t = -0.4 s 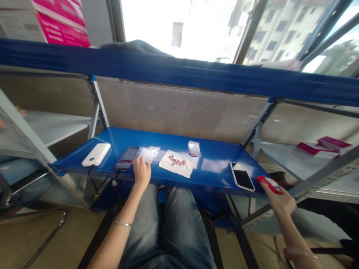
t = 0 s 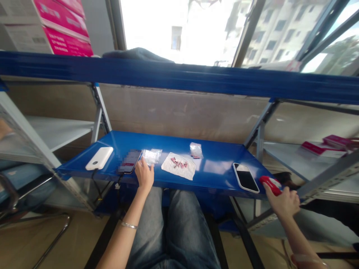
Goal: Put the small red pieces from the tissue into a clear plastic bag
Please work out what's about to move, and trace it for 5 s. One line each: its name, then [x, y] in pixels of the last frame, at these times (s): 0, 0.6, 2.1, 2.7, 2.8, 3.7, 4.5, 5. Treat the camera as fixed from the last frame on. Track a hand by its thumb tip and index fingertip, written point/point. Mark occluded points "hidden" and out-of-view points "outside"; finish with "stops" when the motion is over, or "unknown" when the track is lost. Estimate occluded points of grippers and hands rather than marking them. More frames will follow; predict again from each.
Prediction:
small clear plastic bag: [148, 157] [144, 160] [145, 171] [151, 174] [153, 175] [181, 184] [184, 187] [180, 186]
left hand: [152, 164]/[144, 157] [146, 163]/[139, 162] [139, 167]/[136, 163] [146, 167]/[139, 161] [148, 168]/[141, 161] [181, 181]/[180, 173] [186, 187]/[184, 193] [177, 181]/[175, 188]
right hand: [266, 182]/[284, 184] [254, 188]/[256, 181] [250, 194]/[253, 184] [249, 188]/[252, 179] [250, 190]/[251, 182] [187, 177]/[182, 186] [184, 181]/[185, 187] [182, 184]/[187, 189]

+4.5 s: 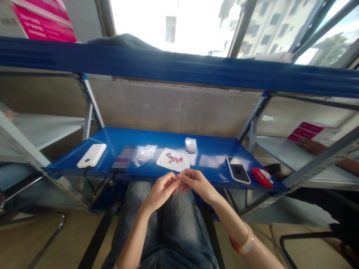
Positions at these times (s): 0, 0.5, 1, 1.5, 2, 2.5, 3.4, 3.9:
small clear plastic bag: [177, 181] [174, 180] [174, 179] [169, 181] [162, 177] [147, 172] [160, 177] [164, 177]
left hand: [181, 180]/[178, 187] [172, 175]/[169, 182] [174, 178]/[174, 181] [176, 189]/[174, 171] [174, 182]/[167, 165] [155, 170]/[149, 163] [169, 176]/[164, 167] [172, 176]/[166, 166]
right hand: [179, 175]/[180, 181] [177, 178]/[182, 183] [176, 181]/[173, 173] [174, 176]/[168, 179] [166, 175]/[164, 169] [175, 175]/[172, 169] [180, 162]/[180, 163] [173, 162]/[172, 160]

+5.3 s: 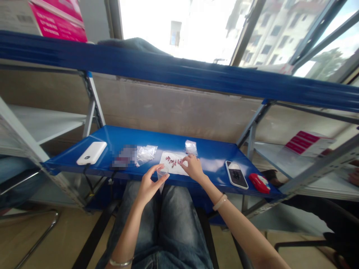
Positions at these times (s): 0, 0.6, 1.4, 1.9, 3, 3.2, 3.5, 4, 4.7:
right hand: [181, 163]/[182, 162] [181, 163]/[184, 163] [166, 164]/[167, 164] [180, 162]/[182, 162] [164, 163]/[164, 163] [168, 159]/[167, 158] [177, 161]/[178, 160] [175, 162]/[176, 162] [165, 161]/[164, 160]

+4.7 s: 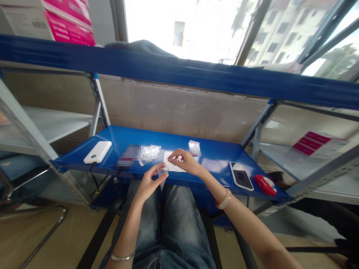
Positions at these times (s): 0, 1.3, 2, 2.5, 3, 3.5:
small clear plastic bag: [163, 176] [163, 177] [168, 179] [170, 181] stops
left hand: [167, 173]/[165, 163] [166, 171]/[166, 164] [162, 165]/[171, 167] [166, 169]/[166, 174] [168, 171]/[170, 174] [171, 173]/[173, 174]
right hand: [169, 160]/[168, 160] [165, 164]/[165, 160] [171, 170]/[169, 172] [177, 171]/[175, 174] [175, 171]/[173, 173] [173, 172]/[172, 173]

